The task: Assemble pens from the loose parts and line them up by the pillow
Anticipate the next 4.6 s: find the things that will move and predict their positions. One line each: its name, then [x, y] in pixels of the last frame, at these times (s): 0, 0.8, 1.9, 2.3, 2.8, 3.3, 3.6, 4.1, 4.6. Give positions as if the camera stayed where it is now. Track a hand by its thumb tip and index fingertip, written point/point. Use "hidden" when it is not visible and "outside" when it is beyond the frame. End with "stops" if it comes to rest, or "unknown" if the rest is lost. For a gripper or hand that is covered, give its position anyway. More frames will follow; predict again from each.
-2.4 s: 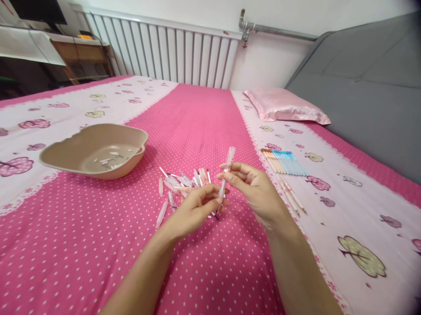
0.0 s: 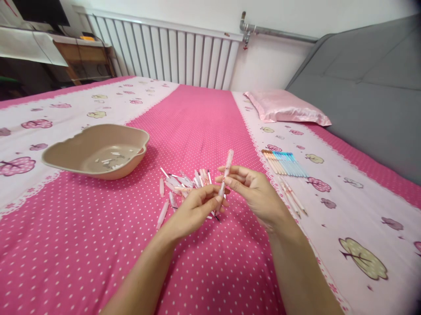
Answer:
right hand: [222, 177]/[220, 171] [220, 181]/[227, 176] [221, 182]/[224, 176] [219, 185]/[227, 177] [219, 185]/[222, 172] [222, 181]/[221, 167] [222, 183]/[223, 169] [220, 186]/[224, 167] [225, 179]/[222, 166]

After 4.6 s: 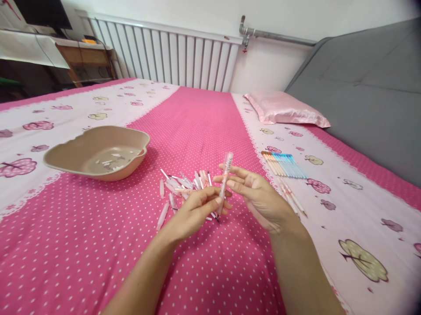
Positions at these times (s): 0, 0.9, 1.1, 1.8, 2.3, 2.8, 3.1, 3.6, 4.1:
left hand: [225, 200]/[230, 204] [229, 199]/[230, 207] [225, 199]/[229, 204] [228, 200]/[231, 206] [224, 199]/[231, 202] [229, 201]/[232, 206] [233, 206]/[227, 200] [224, 198]/[232, 202] [228, 199]/[230, 201]

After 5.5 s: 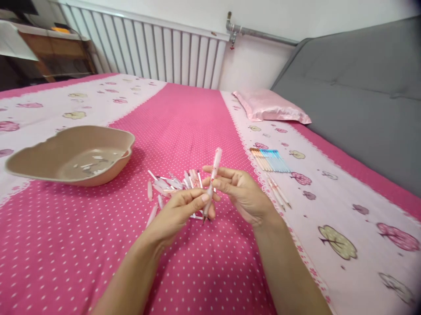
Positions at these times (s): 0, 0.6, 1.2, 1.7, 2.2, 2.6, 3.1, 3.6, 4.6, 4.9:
pink patterned pen: [212, 182] [186, 160] [244, 154] [283, 184] [282, 186] stops
left hand: [212, 195]/[215, 211] [207, 179]/[204, 179] [217, 186]/[211, 179] [227, 200]/[223, 198] [232, 205]/[226, 204] [231, 205]/[226, 204] [232, 205]/[227, 204] [230, 205]/[227, 204] [227, 204]/[224, 203] [227, 203]/[224, 203]
right hand: [211, 181]/[205, 169] [198, 192]/[204, 178] [245, 178]/[246, 175] [298, 197]/[296, 195] [294, 198]/[292, 197] [296, 198]/[294, 195] [293, 204]/[292, 205] [294, 206]/[292, 207] [296, 202]/[295, 202] [295, 203]/[293, 203]

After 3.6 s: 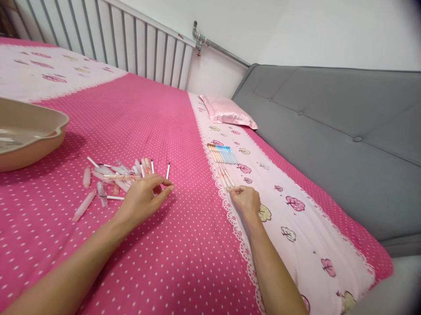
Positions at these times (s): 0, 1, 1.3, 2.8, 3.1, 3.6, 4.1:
left hand: [172, 188]/[171, 189] [170, 187]/[170, 189] [170, 187]/[170, 189] [175, 233]/[179, 218] [150, 295]/[161, 251] outside outside
right hand: [233, 190]/[232, 192] [235, 188]/[235, 189] [234, 188]/[234, 190] [249, 197]/[255, 193] [298, 232]/[304, 228] [278, 258]/[295, 243] [247, 278]/[263, 254]

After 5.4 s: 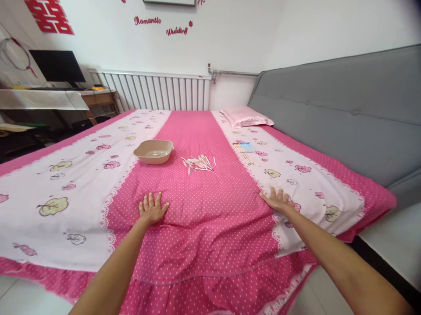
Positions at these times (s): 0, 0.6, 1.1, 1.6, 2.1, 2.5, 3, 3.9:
translucent pink pen grip: [189, 171] [189, 171] [189, 171] [189, 171] [189, 171] [189, 171] [190, 171] [200, 155]
white pen refill: [202, 170] [202, 170] [202, 170] [202, 170] [202, 170] [202, 170] [201, 170] [216, 142]
left hand: [168, 202]/[158, 193] [168, 202]/[158, 193] [168, 203]/[158, 193] [174, 180]/[167, 180] [187, 160]/[185, 164] [182, 166]/[182, 166] [194, 172]/[189, 175] [201, 152]/[201, 153]
right hand: [260, 192]/[273, 187] [260, 192]/[273, 188] [260, 193]/[273, 188] [252, 173]/[259, 166] [207, 150]/[208, 144] [211, 160]/[208, 160] [204, 171]/[203, 171] [217, 140]/[214, 140]

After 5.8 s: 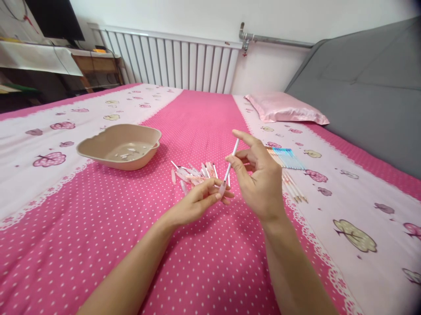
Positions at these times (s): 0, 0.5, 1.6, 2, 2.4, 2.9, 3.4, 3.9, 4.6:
translucent pink pen grip: [222, 188] [223, 187] [211, 175] [187, 165] [181, 165] stops
white pen refill: [232, 160] [233, 158] [211, 160] [183, 150] [179, 150] [178, 150] [178, 150] [179, 151] [183, 152]
pink patterned pen barrel: [219, 190] [219, 190] [219, 190] [219, 190] [217, 188] [221, 183] [199, 185] [213, 180] [219, 169]
left hand: [225, 195]/[231, 194] [225, 194]/[230, 192] [213, 182]/[220, 173] [190, 168]/[192, 162] [183, 170]/[187, 163] [183, 171]/[187, 163] [182, 170]/[186, 163] [183, 172]/[187, 163] [186, 173]/[190, 166]
right hand: [237, 157]/[232, 131] [237, 157]/[235, 131] [220, 170]/[210, 141] [225, 179]/[219, 173] [224, 189]/[222, 187] [229, 184]/[226, 182] [200, 184]/[192, 178] [219, 182]/[213, 175] [221, 170]/[218, 164]

